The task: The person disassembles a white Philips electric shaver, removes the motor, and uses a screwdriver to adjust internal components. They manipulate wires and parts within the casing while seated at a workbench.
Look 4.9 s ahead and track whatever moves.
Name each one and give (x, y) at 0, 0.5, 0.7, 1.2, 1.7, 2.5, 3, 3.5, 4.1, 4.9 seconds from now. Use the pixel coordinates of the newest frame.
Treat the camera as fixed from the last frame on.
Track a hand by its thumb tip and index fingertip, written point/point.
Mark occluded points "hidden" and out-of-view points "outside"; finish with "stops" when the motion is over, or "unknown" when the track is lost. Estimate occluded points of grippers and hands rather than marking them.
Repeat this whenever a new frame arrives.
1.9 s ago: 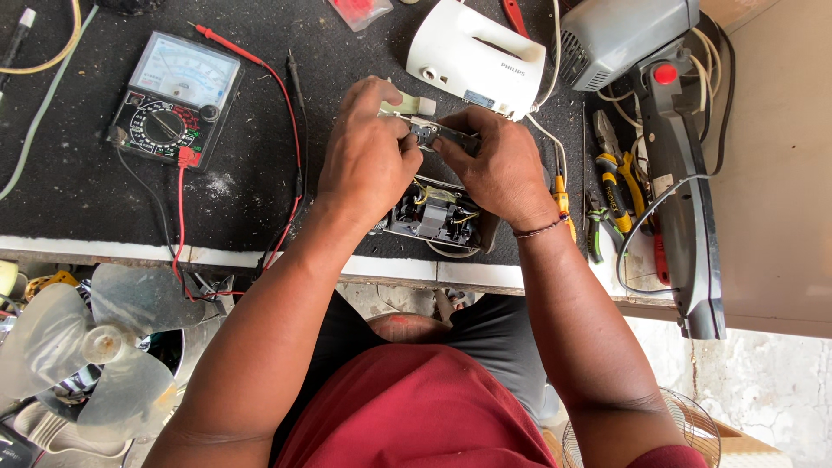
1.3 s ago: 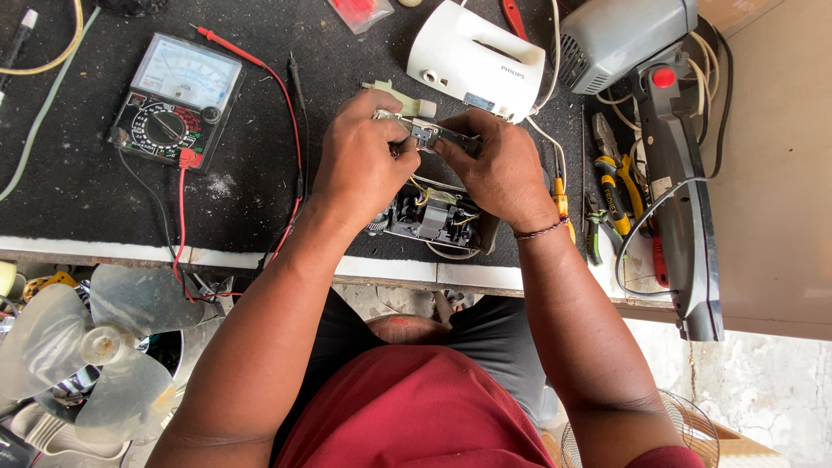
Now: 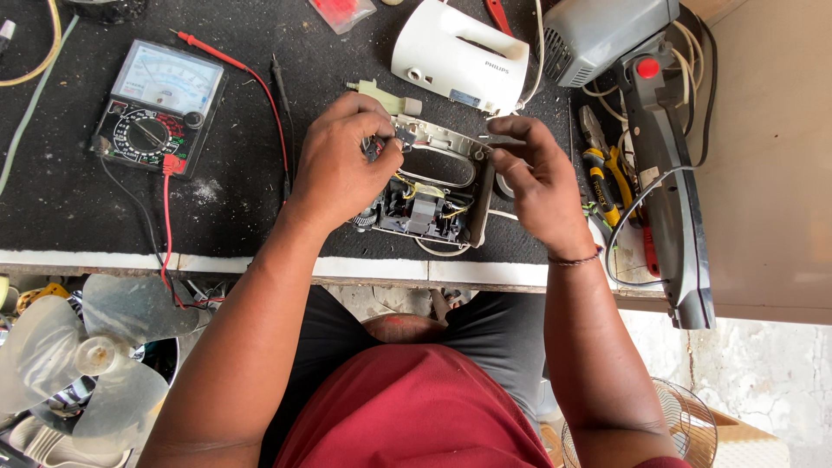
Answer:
open white appliance casing half: (437, 166) (437, 166) (437, 166) (437, 166) (424, 161) (424, 161) (423, 136) (424, 142) (428, 148) (430, 148)
small wired speed switch: (394, 139) (388, 146) (386, 146) (385, 145) (425, 175) stops
left hand: (394, 143)/(393, 142) (385, 147)/(390, 141) (387, 144)/(391, 139) (387, 141)/(391, 137) (385, 109)/(388, 77) (388, 152)/(356, 97) (361, 132)/(370, 78) (354, 137)/(372, 85) (359, 156)/(330, 156) (414, 228)/(415, 189)
right hand: (500, 154)/(495, 129) (454, 236)/(457, 195) (415, 245)/(435, 173) (415, 235)/(420, 178) (414, 235)/(426, 182) (419, 248)/(431, 198) (431, 229)/(432, 173) (423, 233)/(428, 186) (485, 214)/(504, 174) (474, 217)/(504, 176)

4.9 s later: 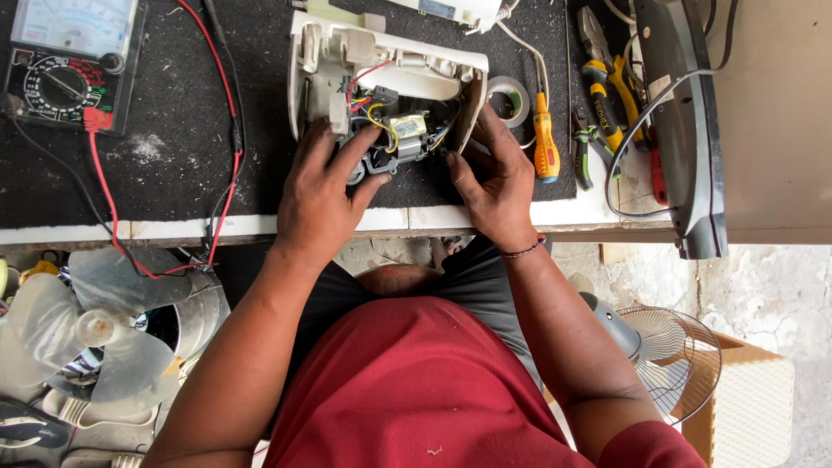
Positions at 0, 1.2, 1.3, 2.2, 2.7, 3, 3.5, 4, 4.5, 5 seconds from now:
open white appliance casing half: (390, 75) (388, 61) (389, 59) (388, 95) (388, 83) (389, 74) (388, 58) stops
left hand: (384, 174)/(378, 128) (373, 171)/(375, 121) (369, 174)/(375, 123) (376, 181)/(382, 159) (376, 183)/(375, 127) (377, 186)/(378, 119) (366, 152)/(373, 107) (363, 150)/(373, 118) (362, 148)/(372, 114) (354, 140)/(368, 114)
right hand: (452, 155)/(481, 103) (459, 147)/(477, 106) (458, 147)/(476, 107) (452, 157)/(476, 115) (454, 151)/(477, 114) (459, 147)/(473, 117) (455, 138)/(468, 110) (458, 135)/(476, 103) (458, 160)/(477, 122) (522, 162)/(534, 123)

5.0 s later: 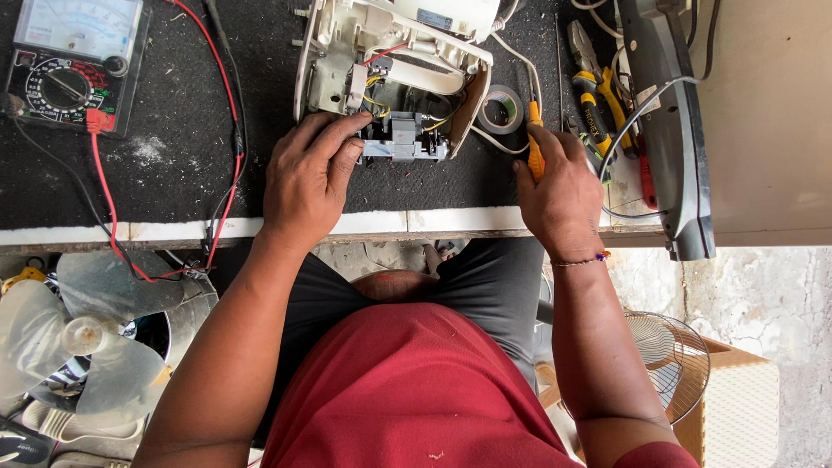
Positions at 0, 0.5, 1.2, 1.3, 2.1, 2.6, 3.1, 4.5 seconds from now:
orange-handled screwdriver: (536, 138) (542, 151) (581, 165) (575, 167) (542, 132) (534, 116) (563, 122) (531, 162)
left hand: (358, 141)/(372, 116) (358, 139)/(372, 116) (358, 139)/(372, 117) (358, 139)/(372, 117) (358, 141)/(372, 117) (358, 141)/(372, 117) (365, 150)/(370, 123) (439, 160)/(426, 146)
right hand: (518, 166)/(530, 128) (546, 174)/(532, 153) (593, 166)/(576, 153) (556, 165)/(563, 151) (502, 129)/(516, 119) (476, 121)/(499, 110) (522, 119)/(533, 103) (471, 152)/(494, 140)

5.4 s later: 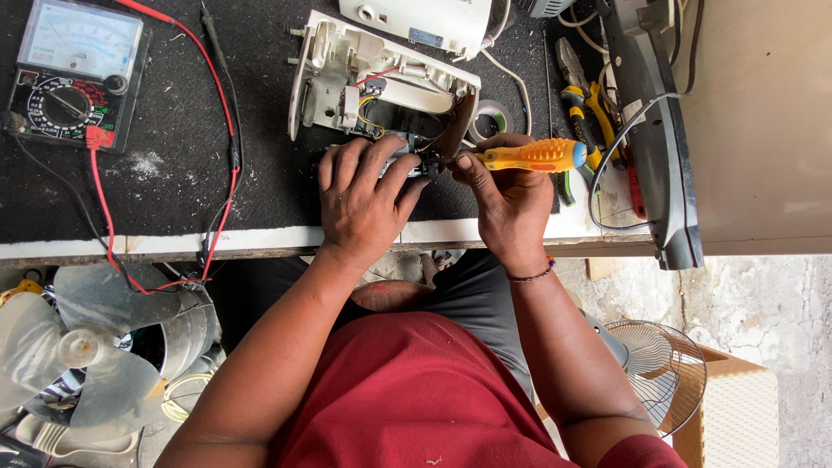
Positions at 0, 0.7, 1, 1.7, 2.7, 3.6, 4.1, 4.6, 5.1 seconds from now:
orange-handled screwdriver: (529, 157) (536, 153) (533, 155) (532, 159) (542, 177) (529, 170) (513, 169) (511, 164) (510, 159)
left hand: (427, 173)/(413, 161) (427, 173)/(415, 162) (427, 169)/(415, 164) (418, 163)/(415, 161) (406, 176)/(400, 160) stops
right hand: (462, 157)/(480, 148) (477, 152)/(487, 147) (478, 152)/(486, 151) (477, 155)/(485, 153) (478, 168)/(497, 158) (467, 160)/(491, 150) (454, 160)/(476, 152) (451, 159)/(473, 152) (445, 158)/(465, 150)

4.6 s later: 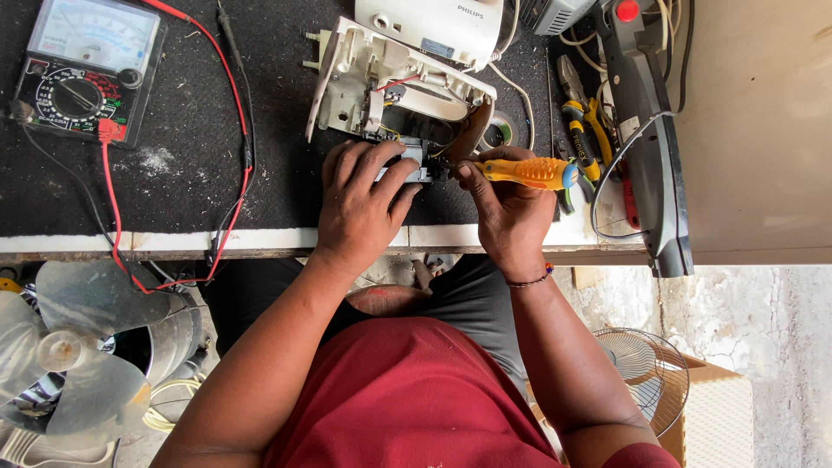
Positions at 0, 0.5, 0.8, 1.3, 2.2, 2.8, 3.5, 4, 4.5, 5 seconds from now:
open white appliance casing half: (403, 92) (403, 92) (403, 92) (403, 92) (403, 92) (403, 92) (403, 92) (403, 92) (403, 92) (401, 56)
small electric motor: (406, 160) (406, 159) (408, 159) (408, 159) (410, 158) (408, 158) (405, 157) (400, 156) (410, 155) (409, 127)
orange-handled screwdriver: (523, 172) (522, 167) (521, 156) (526, 156) (530, 153) (551, 174) (558, 194) (575, 196) (523, 173) (522, 174)
left hand: (420, 179)/(414, 165) (421, 179)/(416, 165) (421, 180)/(416, 166) (422, 180)/(416, 166) (420, 182)/(425, 165) (420, 183)/(417, 161) (414, 178)/(412, 164) (405, 176)/(407, 159) (407, 182)/(410, 136) (412, 156)/(403, 102)
right hand: (465, 165)/(486, 160) (460, 163)/(479, 156) (461, 157)/(479, 150) (464, 156)/(480, 150) (465, 151)/(480, 150) (485, 161)/(503, 156) (495, 175)/(519, 169) (507, 179)/(529, 176) (502, 191)/(494, 186) (502, 189)/(492, 180)

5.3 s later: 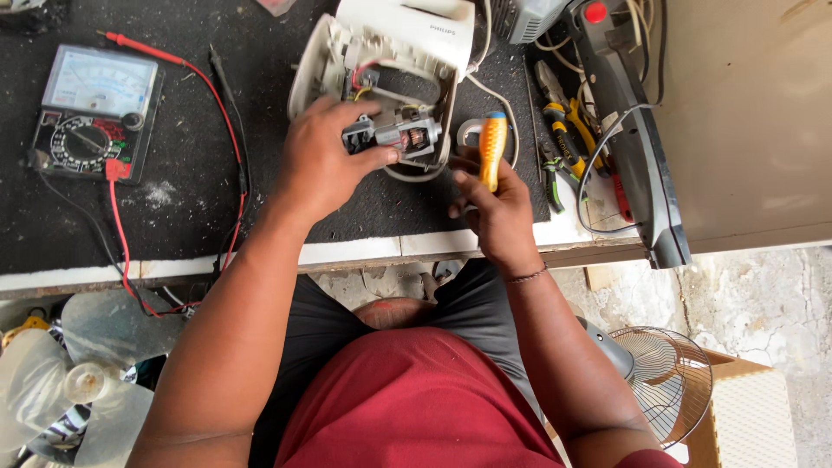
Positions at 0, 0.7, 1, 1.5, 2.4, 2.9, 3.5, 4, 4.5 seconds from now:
open white appliance casing half: (374, 86) (376, 96) (375, 103) (377, 107) (379, 124) (371, 96) (375, 132) stops
small electric motor: (387, 137) (387, 134) (385, 136) (389, 146) (375, 104) (386, 142) (390, 193) stops
orange-handled screwdriver: (491, 156) (470, 129) (455, 128) (452, 137) (462, 124) (457, 132) (463, 149) (528, 143) (518, 172)
left hand: (393, 153)/(377, 106) (395, 146)/(378, 107) (393, 144)/(375, 107) (391, 175)/(393, 119) (381, 142)/(367, 83) (389, 166)/(388, 109) (388, 207)/(402, 188) (398, 216)/(402, 193) (395, 215)/(382, 183)
right hand: (456, 173)/(459, 159) (431, 156)/(454, 121) (427, 154)/(447, 125) (423, 167)/(443, 130) (423, 183)/(456, 86) (420, 171)/(465, 96) (430, 189)/(464, 120) (518, 164)/(516, 143) (482, 180)/(507, 162)

